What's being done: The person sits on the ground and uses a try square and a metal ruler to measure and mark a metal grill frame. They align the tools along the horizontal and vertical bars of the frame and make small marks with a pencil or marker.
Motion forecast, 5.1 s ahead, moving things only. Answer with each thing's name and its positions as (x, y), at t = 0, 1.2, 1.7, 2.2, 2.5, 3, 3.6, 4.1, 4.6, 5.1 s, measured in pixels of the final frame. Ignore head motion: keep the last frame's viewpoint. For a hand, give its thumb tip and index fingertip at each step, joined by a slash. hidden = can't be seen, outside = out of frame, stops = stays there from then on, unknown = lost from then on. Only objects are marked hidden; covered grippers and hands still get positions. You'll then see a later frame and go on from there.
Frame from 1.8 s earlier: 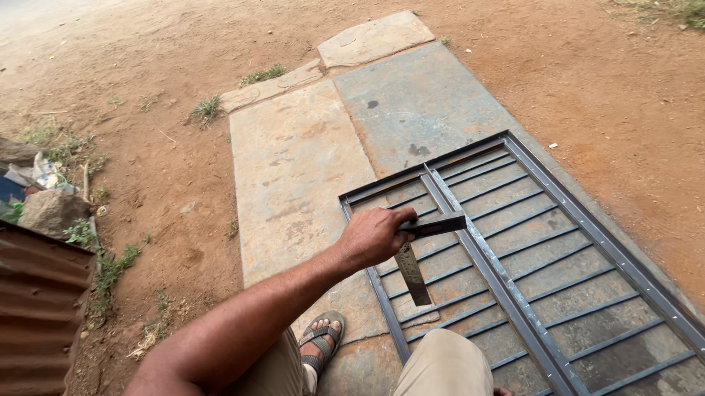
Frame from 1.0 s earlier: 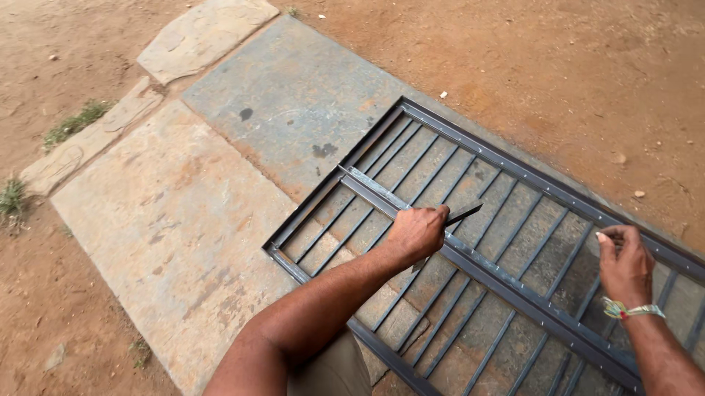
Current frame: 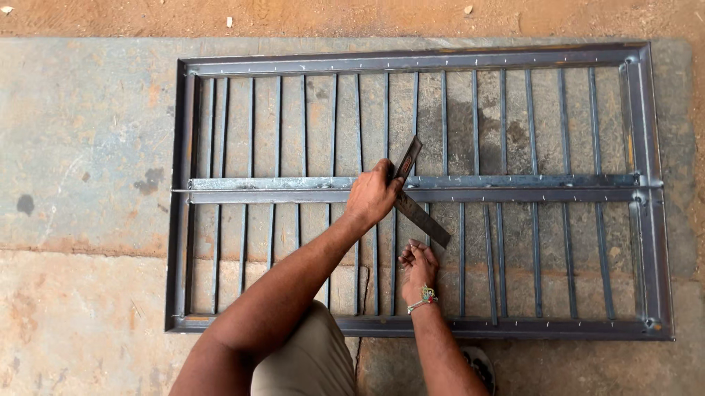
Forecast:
steel try square: (409, 202) (377, 212) stops
small white chalk piece: (412, 243) hidden hidden hidden hidden (429, 198) (426, 199) (427, 199) (412, 200) (400, 201)
left hand: (397, 181)/(387, 174) (356, 204)/(349, 193) (354, 202)/(345, 195) stops
right hand: (414, 245)/(411, 241) (446, 202)/(442, 208) (439, 202)/(437, 209) (442, 212)/(438, 213) (448, 206)/(452, 199) (431, 194)/(428, 190) (427, 197)/(427, 195) (427, 195)/(427, 194) (413, 198)/(413, 195) (399, 199)/(401, 197)

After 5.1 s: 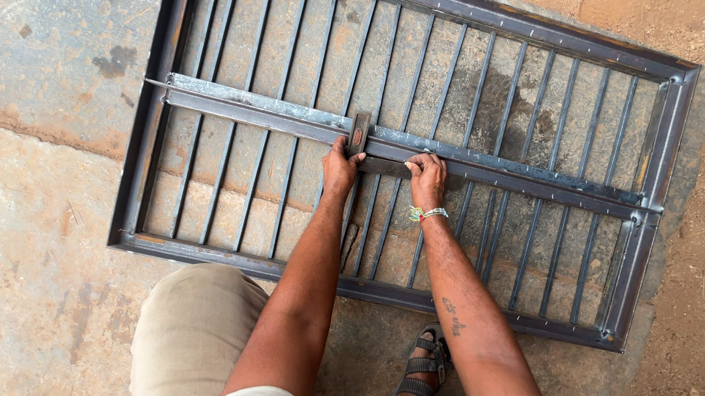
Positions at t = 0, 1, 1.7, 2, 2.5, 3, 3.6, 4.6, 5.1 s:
steel try square: (381, 166) (379, 165) (371, 160) (370, 161) (368, 159) (375, 173) (355, 220) (325, 231) (338, 268)
small white chalk piece: (409, 164) (407, 159) (375, 156) (376, 155) (375, 153) (451, 134) (683, 270) (629, 346) (492, 269)
left hand: (364, 154)/(349, 136) (365, 154)/(350, 137) (367, 154)/(349, 136) (367, 153)/(348, 135) (367, 152)/(349, 133) (368, 153)/(367, 136) (337, 197)/(339, 182) (319, 251)/(319, 236) (317, 258)/(309, 245)
right hand: (408, 161)/(410, 160) (407, 156)/(411, 158) (376, 151)/(380, 150) (375, 151)/(380, 150) (376, 145)/(380, 146) (452, 130)/(456, 130) (687, 279)/(700, 279) (635, 351)/(636, 353) (496, 271)/(498, 267)

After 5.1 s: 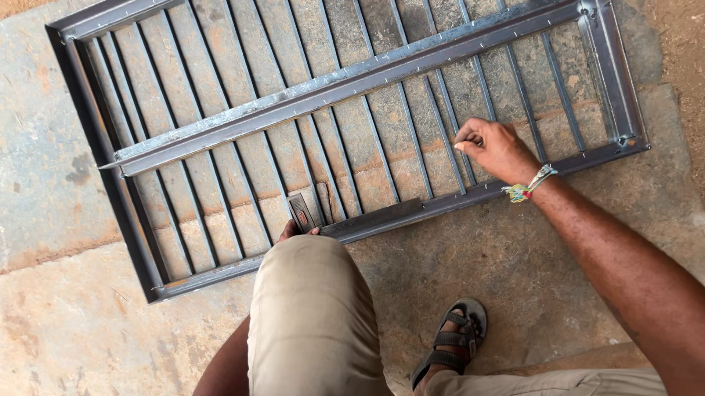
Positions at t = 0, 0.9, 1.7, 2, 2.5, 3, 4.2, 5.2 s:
small white chalk piece: (457, 146) (417, 186) (427, 191) (428, 190) (427, 190) (414, 202) (403, 216) (376, 222)
left hand: (317, 230)/(307, 224) (321, 227)/(307, 217) (323, 228)/(308, 212) (322, 227)/(308, 212) (322, 226)/(311, 215) (323, 226)/(310, 212) stops
right hand: (461, 146)/(463, 142) (417, 184)/(420, 182) (424, 190)/(427, 187) (425, 189)/(427, 185) (425, 188)/(427, 185) (415, 201)/(418, 199) (404, 217)/(407, 215) (376, 222)/(379, 220)

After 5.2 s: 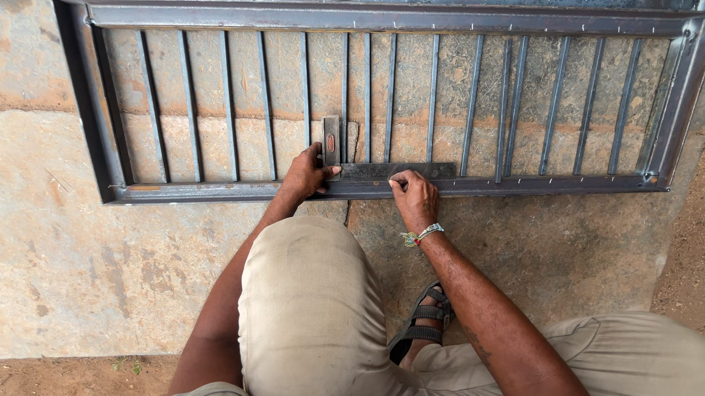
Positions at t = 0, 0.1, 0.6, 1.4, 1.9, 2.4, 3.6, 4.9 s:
small white chalk piece: (392, 183) (391, 183) (369, 188) (355, 184) (355, 187) (368, 180) (353, 182) (399, 178)
right hand: (393, 182)/(396, 181) (392, 183)/(395, 182) (371, 188)/(372, 188) (358, 184)/(360, 183) (356, 189)/(359, 187) (369, 180)/(372, 180) (355, 182)/(359, 183) (400, 179)/(403, 179)

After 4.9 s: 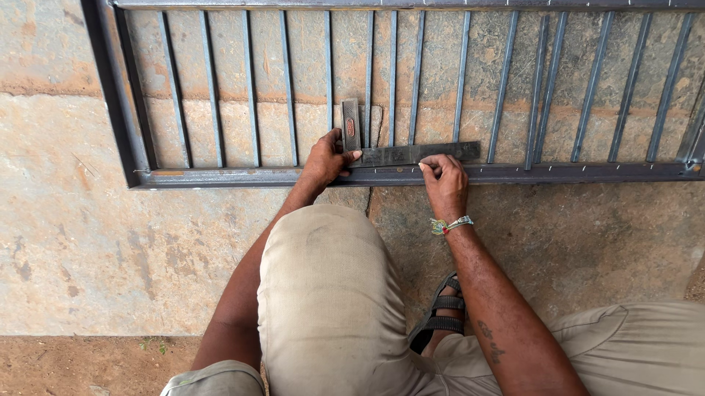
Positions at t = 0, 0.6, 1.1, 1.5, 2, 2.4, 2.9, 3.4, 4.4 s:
steel try square: (383, 156) (383, 157) (384, 157) (380, 154) (304, 142) (283, 157) (281, 162) stops
small white chalk piece: (422, 165) (413, 166) (414, 164) (477, 141) (423, 147) (381, 139) (376, 151) stops
left hand: (358, 154)/(340, 132) (358, 153)/(343, 133) (358, 153)/(341, 132) (355, 153)/(342, 132) (273, 141)/(257, 118) (250, 151)/(244, 129) (254, 157)/(246, 140) stops
right hand: (423, 166)/(426, 165) (414, 165)/(417, 165) (416, 164)/(419, 163) (479, 141)/(483, 141) (424, 147)/(429, 147) (383, 138)/(386, 137) (376, 151)/(379, 149) stops

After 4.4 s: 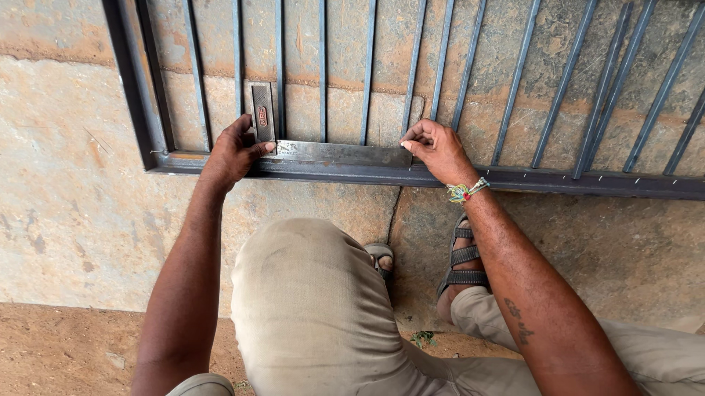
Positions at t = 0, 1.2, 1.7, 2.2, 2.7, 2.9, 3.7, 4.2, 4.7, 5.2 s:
steel try square: (302, 152) (307, 150) (308, 150) (308, 149) (309, 149) (309, 149) (313, 148) (322, 142) (324, 137) (321, 136)
small white chalk piece: (404, 144) (385, 163) (379, 166) (378, 166) (357, 168) (345, 165) (340, 169) (334, 156) (317, 154) (314, 153)
left hand: (274, 145)/(263, 122) (277, 145)/(266, 117) (279, 144)/(267, 116) (280, 143)/(268, 114) (279, 143)/(267, 115) (280, 142)/(265, 112) (284, 143)/(268, 112) (302, 137)/(284, 101) (310, 133)/(293, 96) (310, 133)/(293, 97)
right hand: (404, 144)/(408, 141) (387, 165)/(389, 162) (381, 167)/(384, 165) (380, 167)/(385, 166) (361, 171)/(363, 169) (347, 166)/(350, 164) (343, 170)/(346, 167) (333, 157)/(337, 152) (317, 155)/(320, 149) (313, 153)/(318, 149)

